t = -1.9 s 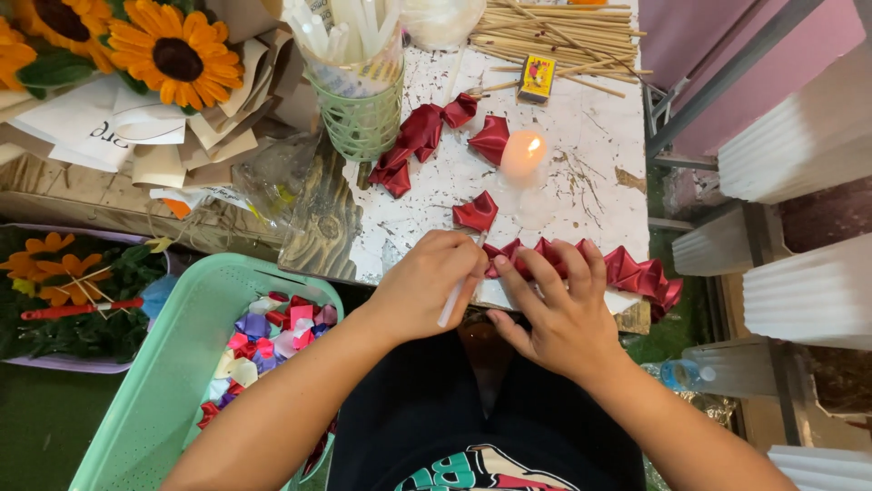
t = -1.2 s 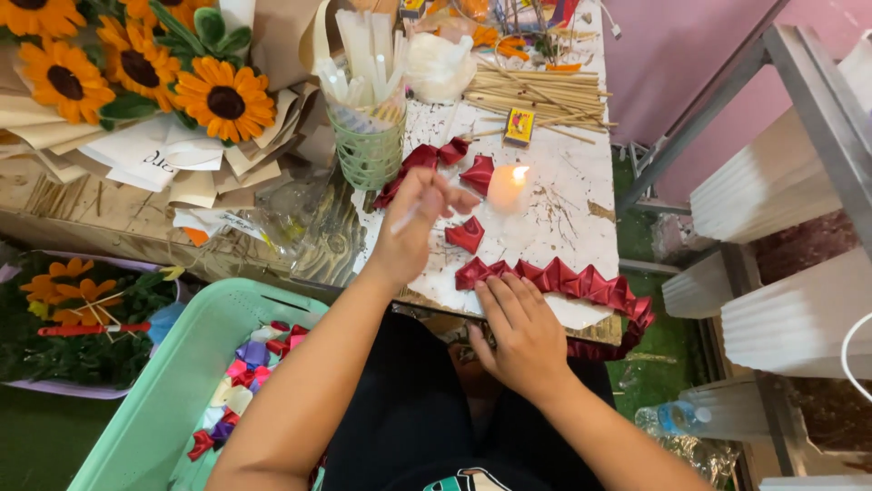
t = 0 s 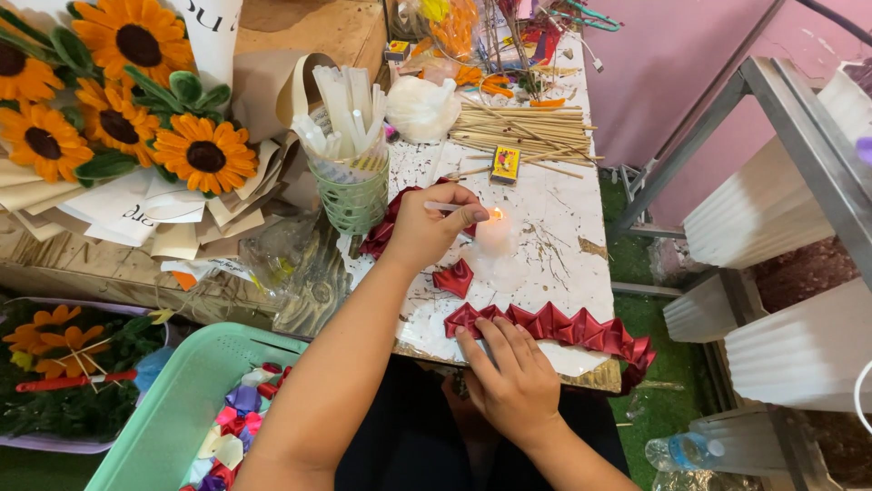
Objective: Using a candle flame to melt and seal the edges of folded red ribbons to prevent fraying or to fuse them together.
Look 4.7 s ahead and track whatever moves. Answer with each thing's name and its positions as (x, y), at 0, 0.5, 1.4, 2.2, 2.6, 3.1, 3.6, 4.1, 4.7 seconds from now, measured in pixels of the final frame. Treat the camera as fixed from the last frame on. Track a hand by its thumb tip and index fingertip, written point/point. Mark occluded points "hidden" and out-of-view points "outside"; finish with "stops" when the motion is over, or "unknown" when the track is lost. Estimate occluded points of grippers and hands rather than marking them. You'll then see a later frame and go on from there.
translucent glue stick: (452, 207) (451, 208) (452, 209) (419, 324) (430, 314) (455, 267) (400, 303) (405, 301) (417, 330)
folded red ribbon petal: (454, 278) (454, 278) (454, 278) (454, 278) (454, 278) (463, 279) (439, 321) stops
left hand: (485, 210)/(481, 214) (485, 210)/(480, 213) (485, 213)/(481, 215) (428, 331)/(432, 332) (434, 298)/(443, 308) (441, 289)/(453, 288) (424, 313)/(418, 306) (426, 308)/(421, 312) (420, 316)/(426, 319)
right hand: (477, 354)/(461, 329) (477, 354)/(461, 330) (481, 352)/(461, 328) (481, 361)/(464, 336) (474, 358)/(462, 336) (476, 360)/(464, 337) (476, 368)/(462, 339) (474, 368)/(462, 338) (465, 377)/(466, 328)

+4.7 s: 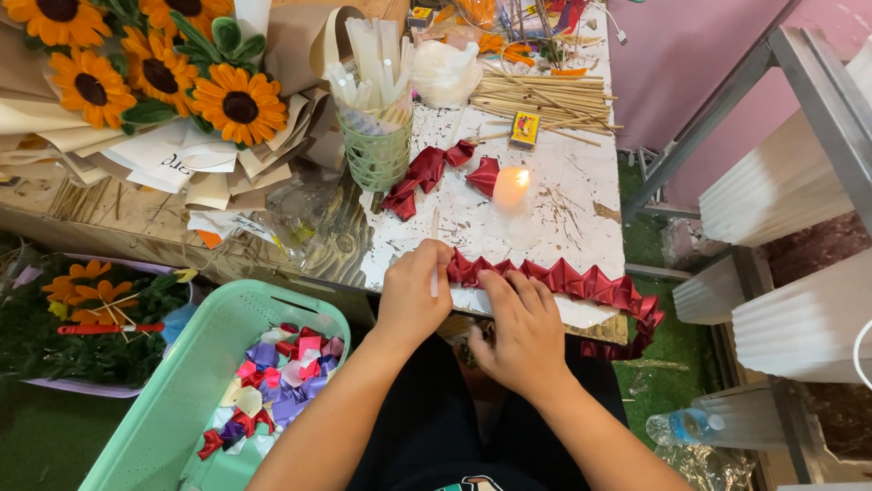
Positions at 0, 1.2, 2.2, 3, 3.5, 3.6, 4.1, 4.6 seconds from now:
translucent glue stick: (435, 277) (488, 154) (492, 158) (395, 250) (405, 279) (403, 284) (433, 194) (485, 164)
left hand: (438, 264)/(444, 266) (497, 133)/(501, 163) (500, 135)/(505, 164) (427, 258)/(420, 258) (416, 275)/(421, 281) (411, 273)/(418, 281) (423, 191)/(447, 192) (478, 179)/(492, 163)
right hand: (478, 323)/(482, 275) (454, 313)/(468, 275) (456, 315)/(461, 275) (457, 324)/(447, 283) stops

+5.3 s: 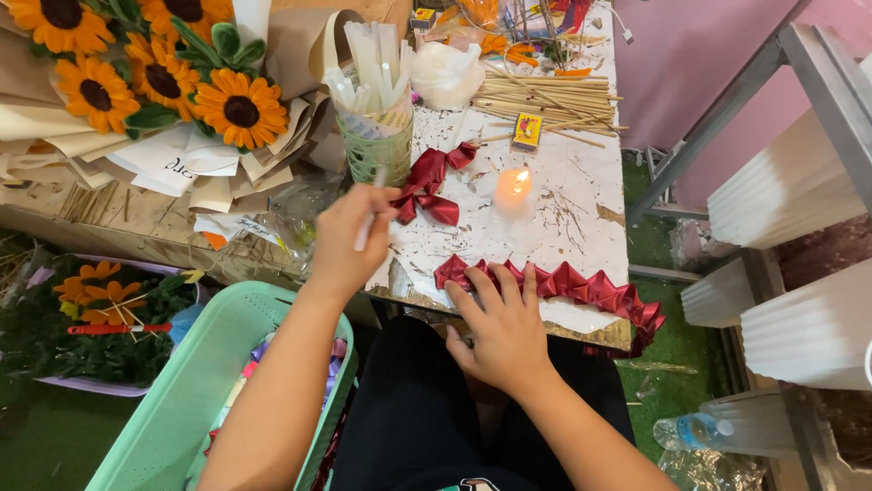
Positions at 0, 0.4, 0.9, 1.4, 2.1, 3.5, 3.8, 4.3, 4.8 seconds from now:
translucent glue stick: (371, 211) (382, 220) (392, 230) (403, 239) (404, 279) (398, 287) (443, 279) (373, 228) (430, 212)
long chain of red ribbon petals: (561, 281) (559, 282) (560, 282) (559, 282) (552, 281) (548, 285) (559, 286) (552, 278) (508, 266)
folded red ribbon petal: (405, 206) (404, 207) (404, 215) (431, 243) (433, 265) (433, 271) (443, 267) (459, 262) (459, 262)
left hand: (392, 213)/(389, 216) (396, 218)/(386, 209) (409, 228)/(395, 211) (420, 252)/(412, 236) (423, 285)/(415, 275) (419, 280)/(415, 279) (454, 278)/(458, 271) (389, 232)/(385, 217) (433, 212)/(439, 216)
right hand: (453, 327)/(447, 284) (453, 327)/(446, 285) (453, 327)/(447, 284) (455, 327)/(448, 285) (453, 326)/(447, 285) (446, 328)/(447, 278) (448, 328)/(453, 278) (445, 328)/(449, 279) (497, 253)/(492, 233)

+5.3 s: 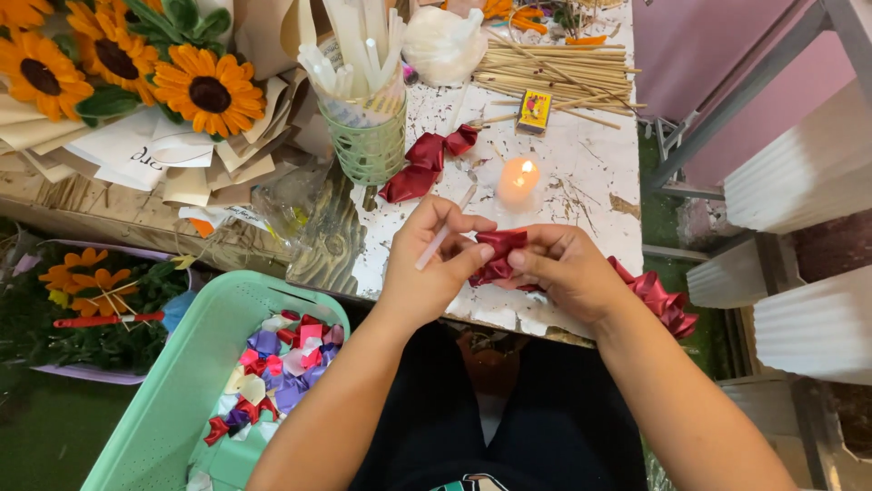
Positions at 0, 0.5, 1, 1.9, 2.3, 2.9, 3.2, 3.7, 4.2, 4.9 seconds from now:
translucent glue stick: (444, 229) (411, 239) (387, 262) (276, 215) (323, 303) (460, 403) (470, 434) (456, 415) (456, 396) (484, 377)
long chain of red ribbon petals: (629, 284) (616, 278) (539, 266) (491, 223) (476, 229) stops
folded red ribbon petal: (500, 250) (491, 244) (757, 275) (640, 296) (595, 332) (512, 422) (517, 430) (518, 427) (522, 422) (530, 390)
left hand: (490, 251)/(467, 232) (463, 265)/(425, 243) (410, 261)/(410, 250) (290, 224)/(289, 219) (369, 304)/(336, 305) (496, 421)/(477, 412) (497, 435)/(491, 446) (505, 430)/(473, 425) (514, 418)/(473, 405) (513, 380)/(501, 388)
right hand: (510, 259)/(498, 245) (501, 253)/(499, 246) (724, 288)/(722, 264) (635, 302)/(630, 290) (601, 344)/(590, 322) (541, 420)/(534, 393) (532, 418)/(543, 388) (530, 420)/(558, 364) (532, 410)/(566, 369) (532, 380)/(561, 337)

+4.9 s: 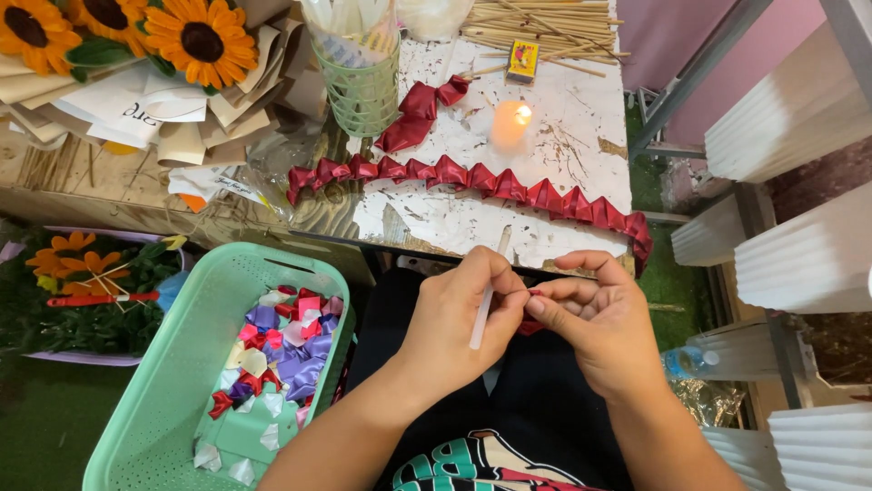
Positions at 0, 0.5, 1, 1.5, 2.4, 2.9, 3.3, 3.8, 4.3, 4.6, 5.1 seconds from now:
translucent glue stick: (489, 289) (402, 242) (395, 232) (397, 236) (399, 236) (400, 235) (396, 234) (448, 243) (386, 167) (421, 130) (457, 223)
folded red ribbon petal: (531, 308) (566, 180) (542, 120) (541, 122) (539, 125) (539, 124) (559, 117) (529, 273) (526, 229) stops
folded red ribbon petal: (405, 132) (405, 132) (405, 132) (405, 132) (405, 132) (405, 132) (405, 132) (405, 132) (405, 132) (431, 151) (503, 203)
left hand: (516, 291)/(506, 295) (440, 230)/(416, 243) (423, 220)/(408, 234) (423, 225)/(410, 237) (425, 225)/(410, 238) (427, 225)/(413, 237) (425, 226)/(410, 234) (510, 257)/(473, 249) (396, 168)/(397, 174) (412, 156)/(422, 144) (469, 218)/(470, 232)
right hand: (532, 303)/(558, 263) (571, 164)/(609, 131) (545, 106)/(579, 87) (545, 108)/(574, 85) (542, 110)/(573, 83) (542, 109)/(574, 81) (560, 98)/(601, 67) (535, 261)/(580, 191) (530, 212)/(551, 172) (544, 186)/(561, 174) (560, 238)/(536, 218)

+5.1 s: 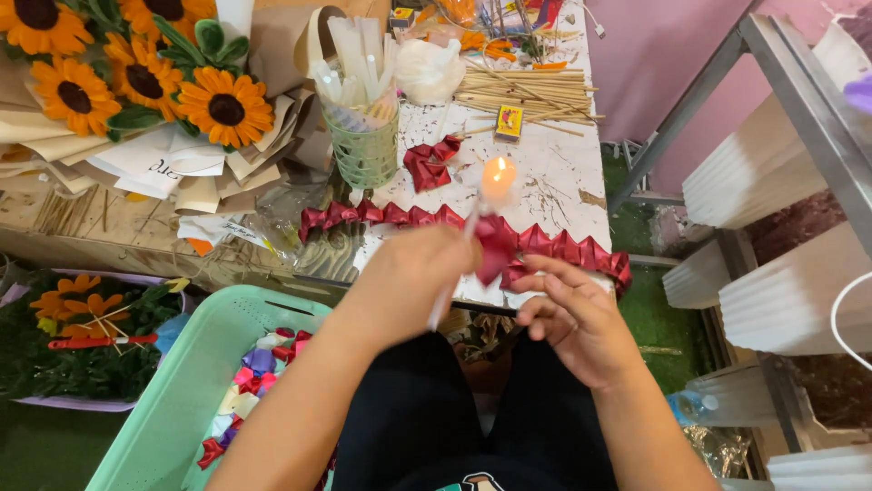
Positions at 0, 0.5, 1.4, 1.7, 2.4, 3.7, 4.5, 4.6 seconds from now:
translucent glue stick: (454, 266) (490, 377) (467, 343) (474, 327) (466, 330) (374, 256) stops
folded red ribbon petal: (495, 248) (520, 330) (527, 380) (522, 386) (521, 368) (530, 186) (521, 177) (520, 178)
left hand: (464, 261)/(465, 274) (515, 364)/(512, 371) (539, 375)/(490, 354) (529, 356)/(493, 337) (515, 346)/(487, 332) (401, 240)/(390, 259) stops
right hand: (548, 279)/(527, 261) (537, 371)/(522, 318) (525, 370)/(561, 353) (518, 370)/(556, 343) (537, 368)/(561, 318) (537, 169)/(567, 146) (523, 161)/(555, 125) (521, 163)/(553, 127)

